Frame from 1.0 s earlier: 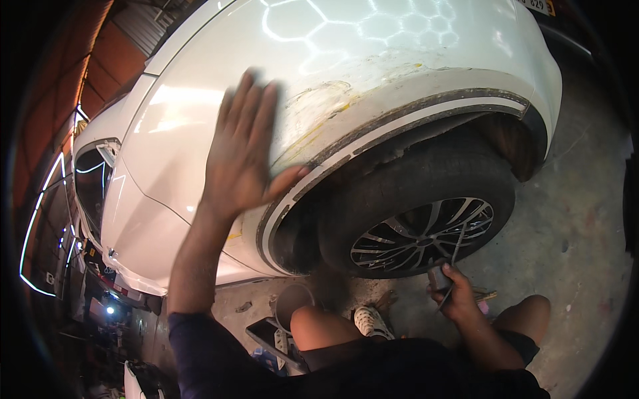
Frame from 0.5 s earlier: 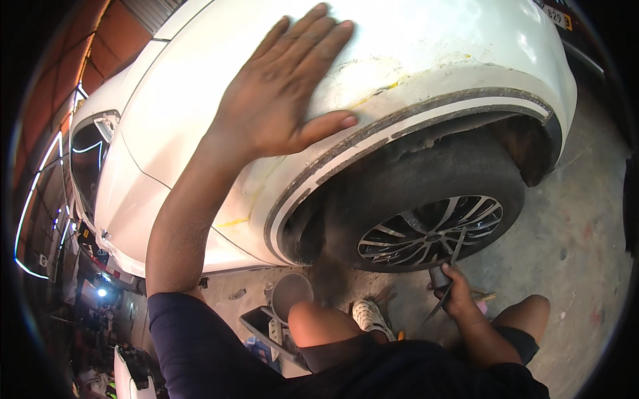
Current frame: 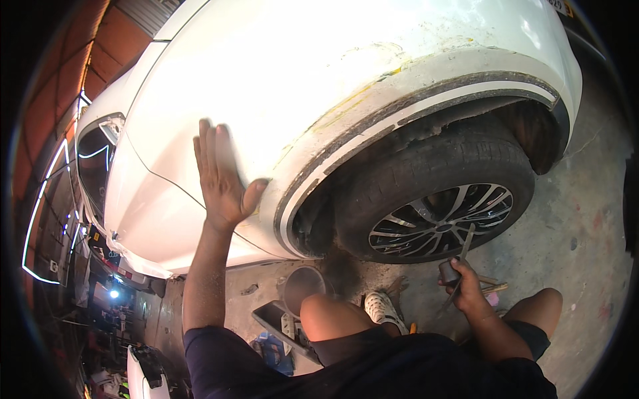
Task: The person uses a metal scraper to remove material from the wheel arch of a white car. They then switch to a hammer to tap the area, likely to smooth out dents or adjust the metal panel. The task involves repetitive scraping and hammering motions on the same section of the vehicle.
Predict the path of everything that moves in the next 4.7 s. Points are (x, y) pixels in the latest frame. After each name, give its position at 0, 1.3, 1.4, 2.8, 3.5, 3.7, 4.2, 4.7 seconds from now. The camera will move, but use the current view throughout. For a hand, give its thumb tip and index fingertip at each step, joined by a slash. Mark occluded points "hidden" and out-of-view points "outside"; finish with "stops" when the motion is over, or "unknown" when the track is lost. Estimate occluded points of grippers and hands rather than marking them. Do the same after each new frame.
long flat metal scraper: (462, 261) (467, 272) (467, 271) (454, 278) (447, 283) (454, 281) hidden hidden
metal dolly block: (449, 271) (457, 276) (457, 277) (444, 284) (426, 287) (425, 282) (354, 235) (348, 194)
left hand: (265, 180)/(219, 127) (298, 207)/(239, 188) (314, 216)/(252, 202) (368, 136)/(302, 70) (440, 296)/(432, 272) (434, 285)/(429, 275) (325, 238)/(360, 216) (313, 193)/(350, 175)
right hand: (454, 260)/(449, 260) (461, 264)/(457, 266) (461, 265)/(457, 268) (446, 274)/(444, 273) (438, 281)/(433, 276) (447, 279)/(445, 278) (465, 299)/(468, 296) (470, 290)/(478, 277)

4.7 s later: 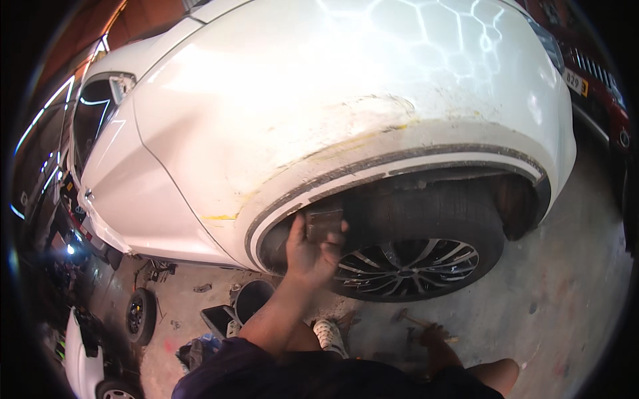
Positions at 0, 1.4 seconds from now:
left hand: (291, 212)/(329, 205) (314, 140)/(339, 120)
right hand: (420, 336)/(431, 325) (445, 346)/(448, 338)

